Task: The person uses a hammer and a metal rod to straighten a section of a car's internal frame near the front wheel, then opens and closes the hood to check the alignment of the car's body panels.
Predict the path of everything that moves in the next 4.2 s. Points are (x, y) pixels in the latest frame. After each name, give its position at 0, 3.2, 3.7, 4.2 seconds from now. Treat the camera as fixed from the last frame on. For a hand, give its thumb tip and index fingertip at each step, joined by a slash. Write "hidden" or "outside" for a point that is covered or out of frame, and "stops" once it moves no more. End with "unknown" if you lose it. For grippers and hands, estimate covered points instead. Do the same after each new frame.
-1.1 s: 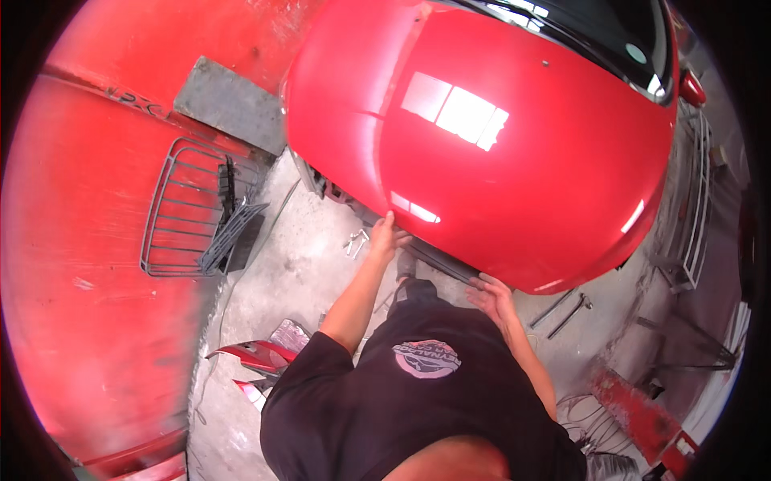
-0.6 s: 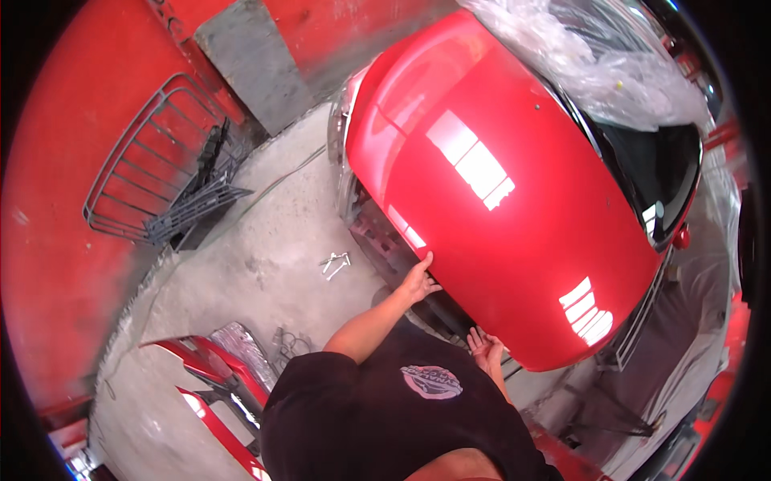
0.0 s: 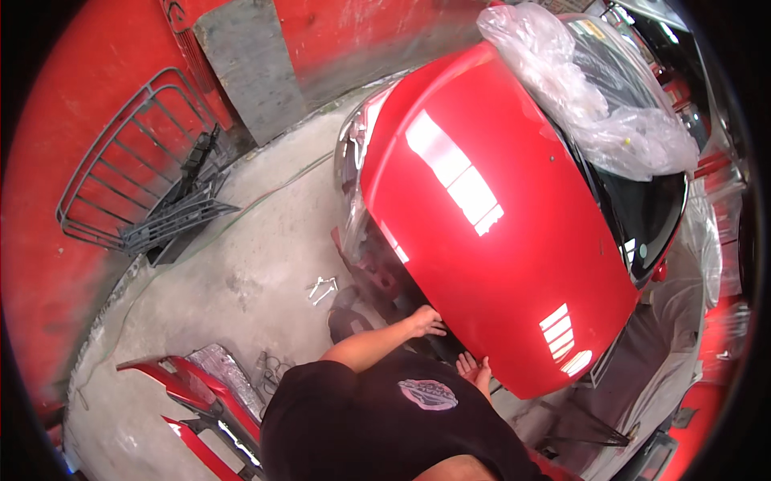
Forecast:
red car hood: (500, 228) hidden hidden (648, 93)
left hand: (444, 316)/(451, 313) (503, 3)/outside (492, 5)/(485, 4) (504, 176)/(507, 168)

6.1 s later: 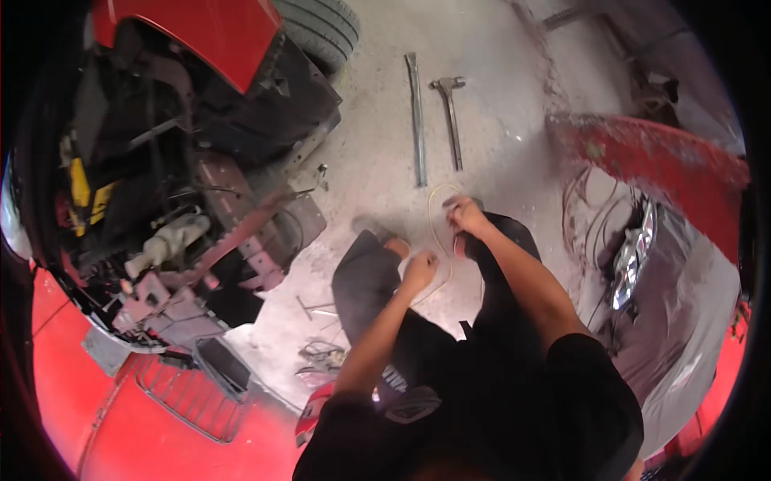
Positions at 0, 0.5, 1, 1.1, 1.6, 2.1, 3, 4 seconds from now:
long steel rod: (417, 120) (416, 109) (410, 168) (414, 192) (302, 251) (246, 228) (172, 183) (165, 191)
ball-peen hammer: (452, 118) (456, 113) (450, 106) (450, 106) (446, 109) (448, 94) (273, 119) (256, 108)
left hand: (436, 260)/(432, 259) (428, 166)/(420, 158) (414, 219)/(405, 216) (418, 252)/(412, 252) (377, 287)/(358, 269) (302, 276)/(287, 244) (216, 221)/(213, 202) (203, 227)/(206, 212)
right hand: (449, 216)/(443, 208) (457, 143)/(466, 114) (443, 115)/(449, 113) (444, 116)/(449, 112) (440, 116)/(441, 120) (455, 148)/(440, 114) (303, 194)/(290, 175) (286, 175)/(275, 159)

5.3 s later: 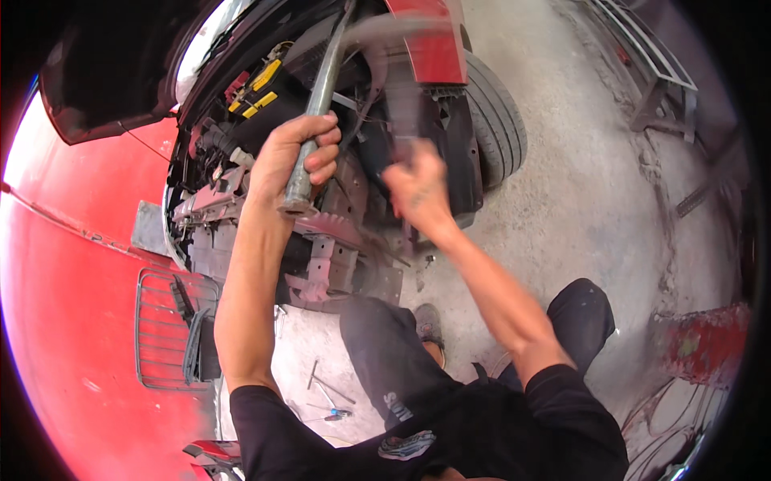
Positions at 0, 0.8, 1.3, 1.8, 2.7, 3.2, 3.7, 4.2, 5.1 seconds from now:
long steel rod: (319, 106) (320, 153) (335, 167) (346, 140) (342, 117) (342, 115) (346, 117) (348, 131) (526, 272)
ball-peen hammer: (406, 120) (449, 148) (444, 143) (432, 138) (488, 111) (438, 113) (488, 98) (445, 127) (556, 280)
left hand: (322, 122)/(331, 121) (312, 182)/(324, 177) (321, 197)/(338, 186) (330, 142)/(345, 137) (324, 137)/(339, 131) (324, 144)/(339, 136) (331, 135)/(347, 128) (336, 170)/(345, 156) (503, 324)/(499, 311)
right hand: (396, 168)/(401, 164) (441, 206)/(445, 197) (445, 196)/(448, 186) (434, 180)/(438, 171) (470, 129)/(478, 123) (437, 167)/(441, 158) (460, 132)/(468, 127) (450, 188)/(455, 178) (550, 293)/(562, 288)

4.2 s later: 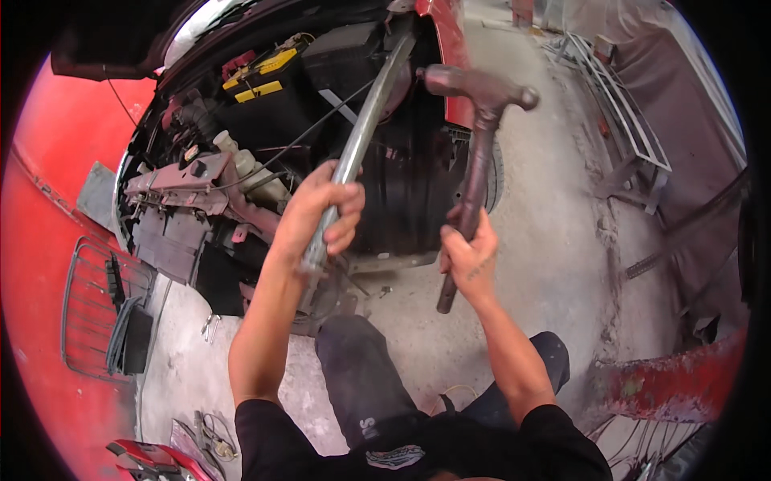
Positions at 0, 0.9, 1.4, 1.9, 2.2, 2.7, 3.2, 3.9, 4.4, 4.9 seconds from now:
long steel rod: (357, 147) (477, 313) (472, 300) (469, 278) stops
ball-peen hammer: (476, 174) (506, 324) (491, 311) stops
left hand: (353, 188)/(358, 174) (451, 360)/(446, 348) (448, 360)/(455, 336) (386, 243)/(389, 250) (310, 38)/(312, 43) (302, 20)/(299, 24) (304, 1)/(300, 6) (390, 32)/(390, 39) (400, 44)/(395, 48) (400, 44)/(396, 48)
right hand: (449, 229)/(454, 220) (496, 335)/(508, 331) (497, 338)/(496, 325) (511, 290)/(496, 273) (489, 219)/(473, 206) (513, 175)/(507, 172) (481, 38)/(472, 30) (439, 18)/(442, 25) (435, 21)/(443, 31) (426, 7)/(430, 7)

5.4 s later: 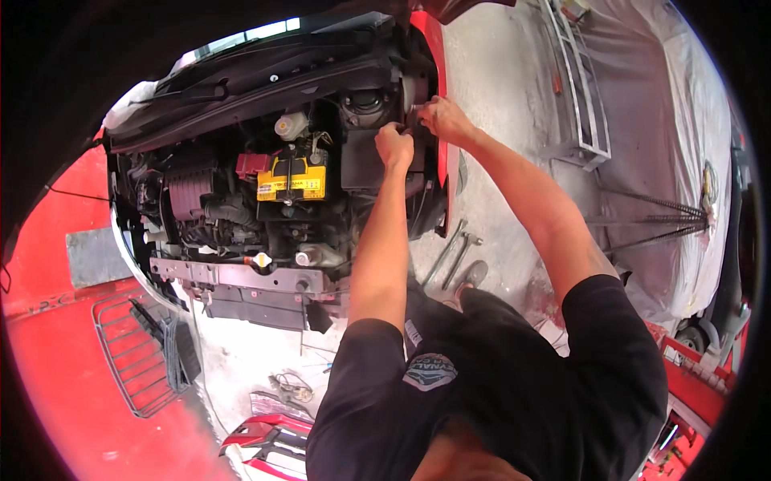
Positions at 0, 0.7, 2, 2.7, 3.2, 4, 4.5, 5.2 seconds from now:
left hand: (409, 130)/(403, 128) (411, 128)/(407, 124) (415, 128)/(413, 121) (419, 127)/(415, 120) (419, 128)/(416, 121) (423, 124)/(416, 122) (418, 131)/(417, 127) (427, 129)/(419, 125)
right hand: (423, 124)/(420, 119) (424, 117)/(424, 114) (431, 116)/(426, 111) (435, 111)/(429, 108) (433, 110)/(430, 109) (483, 166)/(479, 155) (498, 196)/(497, 191) (434, 112)/(431, 110)

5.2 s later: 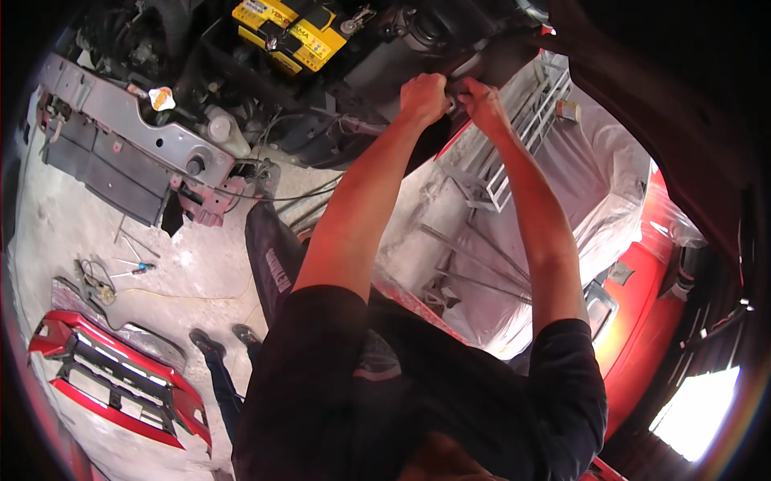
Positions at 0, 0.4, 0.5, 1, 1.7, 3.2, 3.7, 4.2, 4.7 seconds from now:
right hand: (463, 92)/(462, 89) (466, 93)/(470, 94) (463, 92)/(469, 95) (463, 93)/(469, 94) (464, 97)/(471, 96) (487, 20)/(488, 14) outside outside (489, 1)/outside

